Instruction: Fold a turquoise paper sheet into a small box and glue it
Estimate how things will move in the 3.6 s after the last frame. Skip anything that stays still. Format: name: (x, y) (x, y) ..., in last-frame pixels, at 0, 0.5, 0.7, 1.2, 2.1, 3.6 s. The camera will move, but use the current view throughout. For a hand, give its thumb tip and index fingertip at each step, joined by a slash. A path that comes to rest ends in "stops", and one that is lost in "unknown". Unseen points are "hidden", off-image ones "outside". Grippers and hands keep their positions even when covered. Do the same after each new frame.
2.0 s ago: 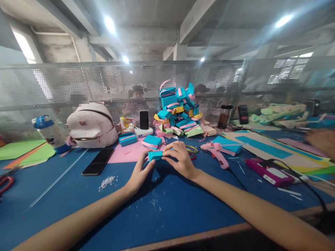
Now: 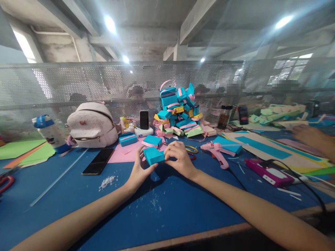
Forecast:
small turquoise paper box: (153, 155) (151, 154) (151, 153) (151, 153) (153, 155) (148, 151)
left hand: (157, 163)/(146, 146) (154, 159)/(143, 146) (154, 159)/(144, 145) (154, 159)/(143, 146) (155, 160)/(147, 147) (150, 155)/(142, 146)
right hand: (162, 157)/(167, 162) (161, 157)/(162, 158) (161, 157)/(162, 158) (162, 156)/(163, 157) (164, 155)/(164, 157) (170, 146)/(171, 148)

